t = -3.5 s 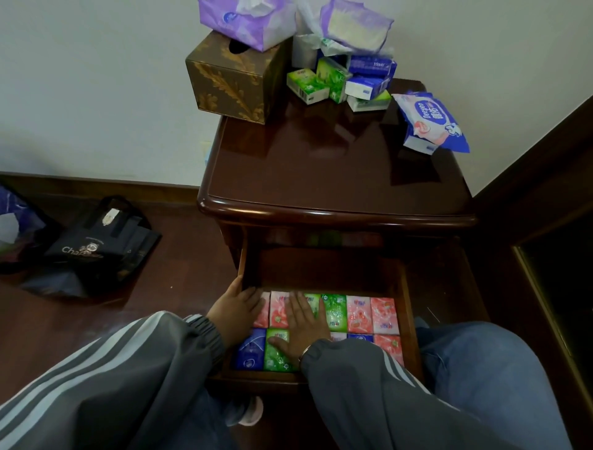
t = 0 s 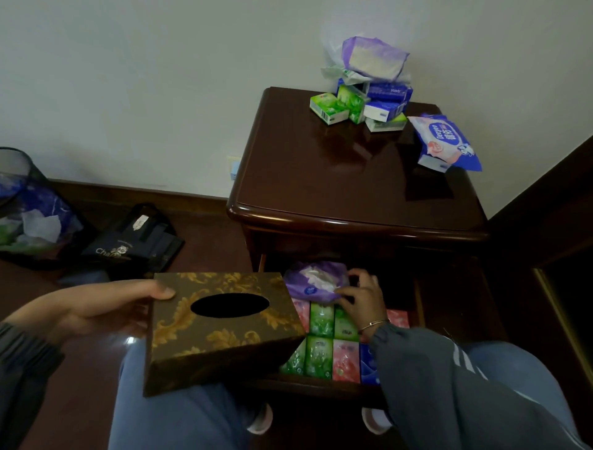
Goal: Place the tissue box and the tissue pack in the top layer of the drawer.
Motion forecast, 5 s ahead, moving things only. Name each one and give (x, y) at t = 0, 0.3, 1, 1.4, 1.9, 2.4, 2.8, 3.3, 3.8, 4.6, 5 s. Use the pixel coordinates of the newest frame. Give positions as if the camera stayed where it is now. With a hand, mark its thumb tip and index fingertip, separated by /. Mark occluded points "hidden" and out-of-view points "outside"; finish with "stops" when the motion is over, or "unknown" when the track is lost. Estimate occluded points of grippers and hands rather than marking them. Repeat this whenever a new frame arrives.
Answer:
brown tissue box with gold pattern: hidden (237, 324) (268, 314) (298, 304) (310, 302) (301, 310) (315, 293) (339, 293) (308, 280) (306, 280) (309, 275)
purple soft tissue pack: (316, 281) (358, 278) (371, 280) stops
right hand: (336, 301)/(336, 296) (369, 299)/(368, 297) (361, 307)/(366, 316) (326, 308)/(325, 325) (326, 315)/(325, 327) (339, 302)/(330, 331) (339, 296)/(334, 320) (351, 296)/(352, 319) (319, 269)/(316, 290) (344, 272)/(345, 291) (328, 287)/(327, 306)

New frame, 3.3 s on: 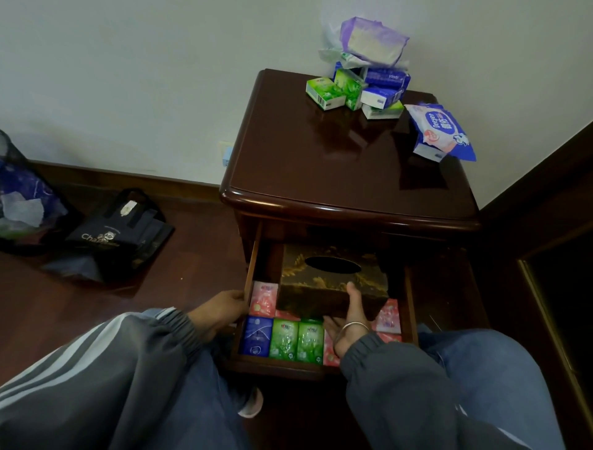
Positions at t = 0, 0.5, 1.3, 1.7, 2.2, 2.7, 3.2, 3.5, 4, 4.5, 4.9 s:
brown tissue box with gold pattern: (331, 280) (301, 267) (299, 267) (302, 263) stops
purple soft tissue pack: (366, 265) (366, 265) (366, 265) (366, 265) (366, 265) (367, 264) (366, 266) (377, 268) (381, 282) (369, 273) (369, 273)
left hand: (258, 308)/(262, 307) (256, 304)/(259, 302) (259, 304)/(261, 302) (257, 304)/(258, 301) (261, 300)/(261, 272) (275, 293)/(275, 259) (272, 294)/(275, 259) (270, 294)/(275, 259) (271, 296)/(278, 261) (267, 297)/(277, 262) (236, 254)/(225, 234)
right hand: (344, 283)/(343, 306) (312, 256)/(308, 278) (336, 260)/(337, 279) (320, 275)/(318, 293) (373, 291)/(367, 265) (364, 304)/(356, 298) (369, 280)/(374, 282) (379, 274)/(380, 282) (371, 291)/(365, 291) (368, 301)/(358, 303) (419, 275)/(444, 262)

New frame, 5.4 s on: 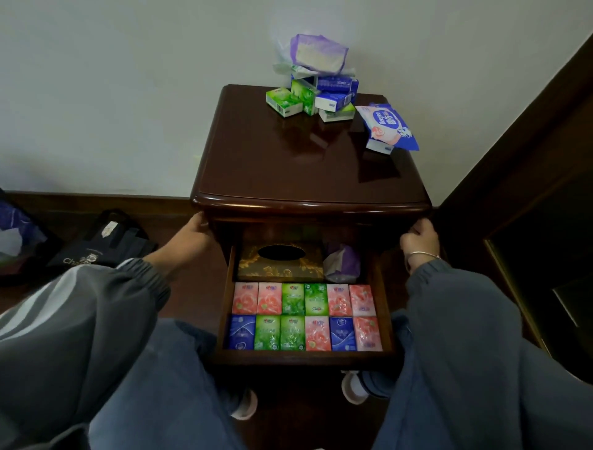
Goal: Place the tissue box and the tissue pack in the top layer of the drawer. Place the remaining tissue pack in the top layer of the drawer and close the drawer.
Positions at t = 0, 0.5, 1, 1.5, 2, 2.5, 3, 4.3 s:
purple soft tissue pack: (319, 54) (319, 54) (319, 54) (319, 54) (319, 54) (314, 56) (291, 89) (307, 116)
wooden drawer: hidden (312, 257) (313, 275) stops
green pocket tissue pack: (284, 101) (284, 101) (284, 101) (284, 101) (284, 101) (286, 99) (266, 130) (228, 169)
white and green flat tissue pack: (301, 71) (301, 71) (301, 71) (301, 71) (301, 71) (296, 71) (278, 107) (281, 133)
left hand: (216, 240)/(221, 210) (245, 261)/(247, 248) (269, 289)/(269, 319) (265, 165)/(274, 173) (281, 104)/(252, 88) (302, 107)/(272, 97) (275, 143)/(259, 114) (234, 195)/(224, 148)
right hand: (406, 240)/(409, 224) (371, 298)/(365, 268) (349, 300)/(353, 318) (346, 151)/(343, 149) (304, 83)/(316, 34) (310, 80)/(321, 54) (301, 117)/(302, 93) (306, 136)/(316, 110)

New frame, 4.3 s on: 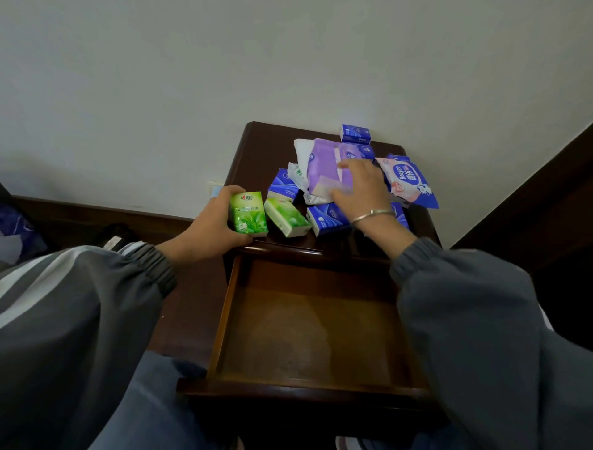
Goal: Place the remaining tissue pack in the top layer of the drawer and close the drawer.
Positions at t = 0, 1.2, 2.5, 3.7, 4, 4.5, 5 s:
green pocket tissue pack: (248, 213) (260, 226) (259, 232) (251, 343) (246, 349) (243, 350) (240, 349)
green pocket tissue pack: (287, 216) (266, 251) (261, 257) (263, 346) (260, 351) hidden hidden
blue pocket tissue pack: (399, 215) (399, 215) (317, 227) (310, 357) (276, 357) (275, 369) hidden
blue pocket tissue pack: (328, 219) (328, 219) (327, 206) (313, 321) (298, 327) (282, 342) (276, 353)
left hand: (251, 239)/(247, 191) (266, 210)/(258, 210) (267, 216)/(259, 213) (262, 325)/(255, 313) (260, 334)/(252, 320) (259, 337)/(255, 322) (272, 300)/(281, 290)
right hand: (329, 187)/(341, 163) (304, 204)/(309, 197) (309, 211)/(340, 200) (307, 315)/(323, 315) (288, 322)/(300, 323) (279, 333)/(290, 319) (314, 292)/(312, 278)

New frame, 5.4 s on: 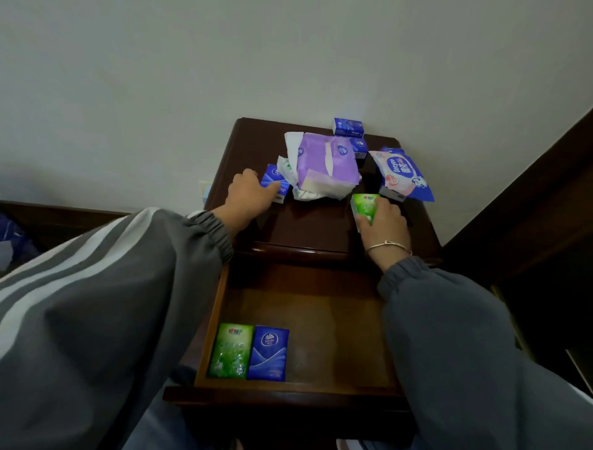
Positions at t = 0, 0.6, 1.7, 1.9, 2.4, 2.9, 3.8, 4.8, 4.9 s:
green pocket tissue pack: (365, 209) (368, 206) (261, 170) (259, 172) (258, 171) (258, 171) (230, 167) (258, 316) (275, 322)
blue pocket tissue pack: (275, 182) (245, 174) (253, 145) (250, 150) (252, 149) (252, 149) (225, 136) hidden hidden
pair of blue pocket tissue packs: (350, 135) (350, 135) (350, 135) (344, 133) (343, 130) (343, 144) (364, 225) (306, 355) (306, 355)
left hand: (279, 182)/(255, 177) (258, 187)/(240, 178) (273, 159)/(266, 159) (270, 162)/(270, 159) (269, 161)/(268, 158) (268, 161)/(267, 159) (242, 155)/(243, 152) (277, 305)/(262, 283) (294, 316)/(277, 284)
right hand: (357, 217)/(376, 203) (354, 210)/(378, 196) (331, 156)/(329, 148) (336, 148)/(349, 127) (321, 150)/(338, 131) (337, 156)/(341, 132) (346, 227)/(350, 214) (306, 314)/(318, 323) (301, 288)/(298, 293)

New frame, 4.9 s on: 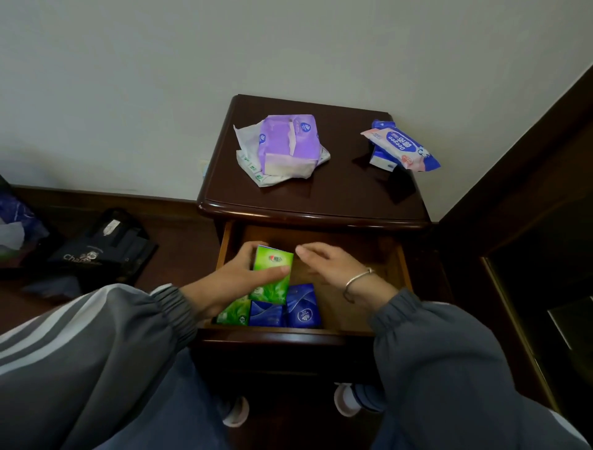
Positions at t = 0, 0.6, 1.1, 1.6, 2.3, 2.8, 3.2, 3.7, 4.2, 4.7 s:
purple soft tissue pack: (289, 145) (289, 145) (289, 145) (289, 145) (289, 142) (272, 98) (232, 198) (176, 227) (192, 234) (274, 243)
blue and pink wet wipes pack: (401, 148) (401, 148) (401, 148) (401, 148) (406, 135) (423, 173) (371, 262) (275, 257) (263, 265) (263, 266)
green pocket tissue pack: (271, 275) (335, 297) (332, 311) stops
left hand: (288, 268)/(273, 245) (237, 260)/(230, 256) (243, 259)/(236, 257) (277, 149)/(268, 125) (273, 141)/(254, 123) (245, 96)/(246, 86) (211, 186)/(219, 179) (156, 218)/(161, 211) (172, 224)/(177, 215) (262, 241)/(254, 224)
right hand: (295, 246)/(293, 253) (328, 283)/(331, 280) (327, 288)/(330, 272) (379, 156)/(408, 135) (389, 146)/(418, 138) (430, 160)/(405, 169) (365, 266)/(355, 252) (284, 278)/(280, 245) (280, 262)/(287, 248) (286, 260)/(285, 261)

